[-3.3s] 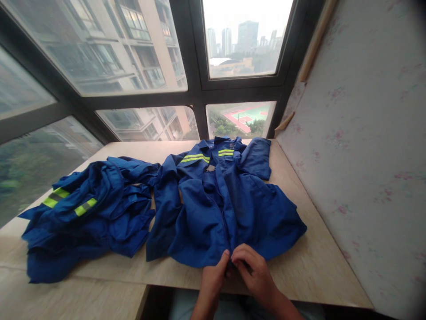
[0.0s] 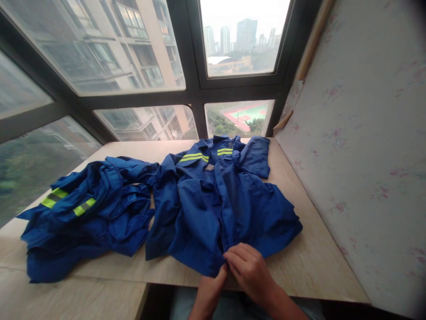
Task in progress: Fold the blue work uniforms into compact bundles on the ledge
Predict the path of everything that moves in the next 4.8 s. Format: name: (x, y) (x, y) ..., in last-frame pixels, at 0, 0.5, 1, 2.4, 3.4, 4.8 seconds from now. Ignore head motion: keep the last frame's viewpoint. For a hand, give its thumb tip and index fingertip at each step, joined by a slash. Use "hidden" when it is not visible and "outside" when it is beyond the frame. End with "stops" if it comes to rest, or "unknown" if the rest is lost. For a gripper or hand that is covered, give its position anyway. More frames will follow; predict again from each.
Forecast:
blue work jacket with reflective chest stripes: (222, 203) (229, 215) (228, 215) (229, 212) (227, 208) (227, 208)
right hand: (230, 257)/(223, 261) (231, 204)/(225, 204) (226, 174)/(221, 174) (223, 173)/(222, 174) (236, 176)/(232, 172) (271, 258)/(254, 247)

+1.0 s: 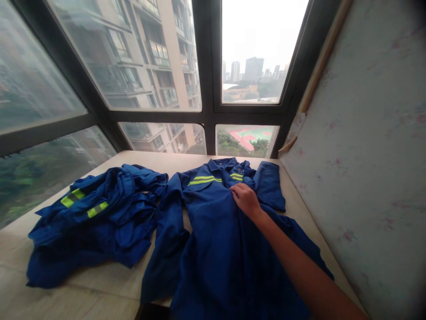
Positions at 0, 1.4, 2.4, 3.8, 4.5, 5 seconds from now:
blue work jacket with reflective chest stripes: (233, 233) (233, 230) (231, 226) (231, 226) (232, 229) (231, 219)
right hand: (234, 190)/(228, 190) (230, 188)/(229, 190) (243, 193)/(239, 189) (277, 287)/(259, 271) (333, 260)/(325, 237) unknown

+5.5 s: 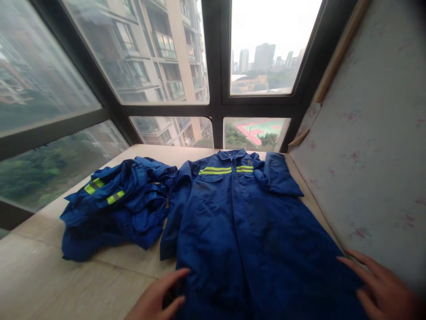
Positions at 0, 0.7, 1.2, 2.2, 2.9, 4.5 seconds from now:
blue work jacket with reflective chest stripes: (240, 224) (239, 214) (241, 212) (240, 213) (238, 211) (222, 205)
left hand: (177, 276)/(183, 257) (167, 214)/(168, 206) (194, 231)/(194, 215) (186, 178)/(184, 178) (216, 191)/(216, 181) (253, 217)/(259, 210)
right hand: (334, 271)/(318, 254) (249, 218)/(246, 205) (243, 222)/(239, 209) (241, 225)/(238, 211) (236, 168)/(231, 163) (281, 140)/(280, 140)

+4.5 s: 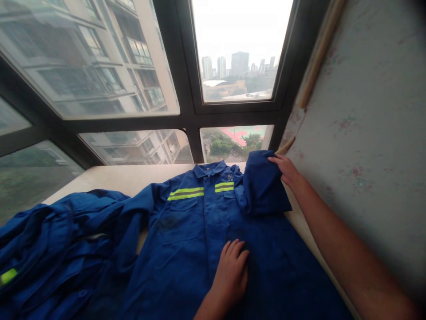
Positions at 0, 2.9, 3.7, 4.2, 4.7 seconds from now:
blue work jacket with reflective chest stripes: (208, 242) (220, 251) (220, 279) stops
right hand: (269, 156)/(268, 155) (283, 196)/(276, 199) (302, 264)/(293, 247) (288, 281)/(280, 260) (288, 305)/(283, 275)

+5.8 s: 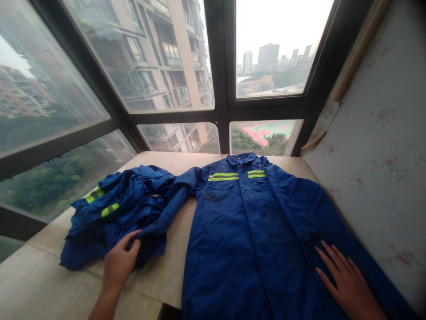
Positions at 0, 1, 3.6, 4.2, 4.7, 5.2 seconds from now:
blue work jacket with reflective chest stripes: (250, 229) (253, 232) (250, 238) (254, 241) (255, 240) (254, 234)
left hand: (138, 238)/(139, 231) (260, 311)/(253, 310) unknown
right hand: (318, 272)/(315, 250) (233, 242)/(235, 227) (226, 293)/(222, 279) (221, 318)/(212, 287) outside/(228, 315) outside/(234, 306)

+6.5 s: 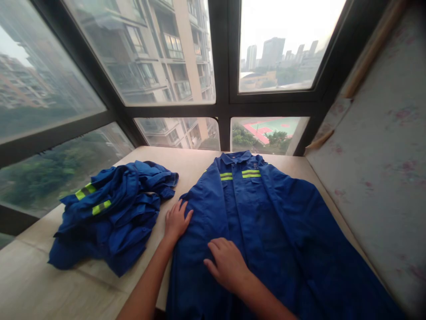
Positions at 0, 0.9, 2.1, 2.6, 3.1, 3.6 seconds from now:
blue work jacket with reflective chest stripes: (252, 231) (242, 220) (243, 227) stops
left hand: (189, 208)/(186, 200) (178, 196)/(179, 200) (201, 202)/(199, 192) (213, 223)/(217, 210) (194, 314)/(198, 284) outside/(193, 298)
right hand: (206, 259)/(206, 244) (209, 170)/(209, 170) (261, 201)/(258, 193) (298, 247)/(292, 231) stops

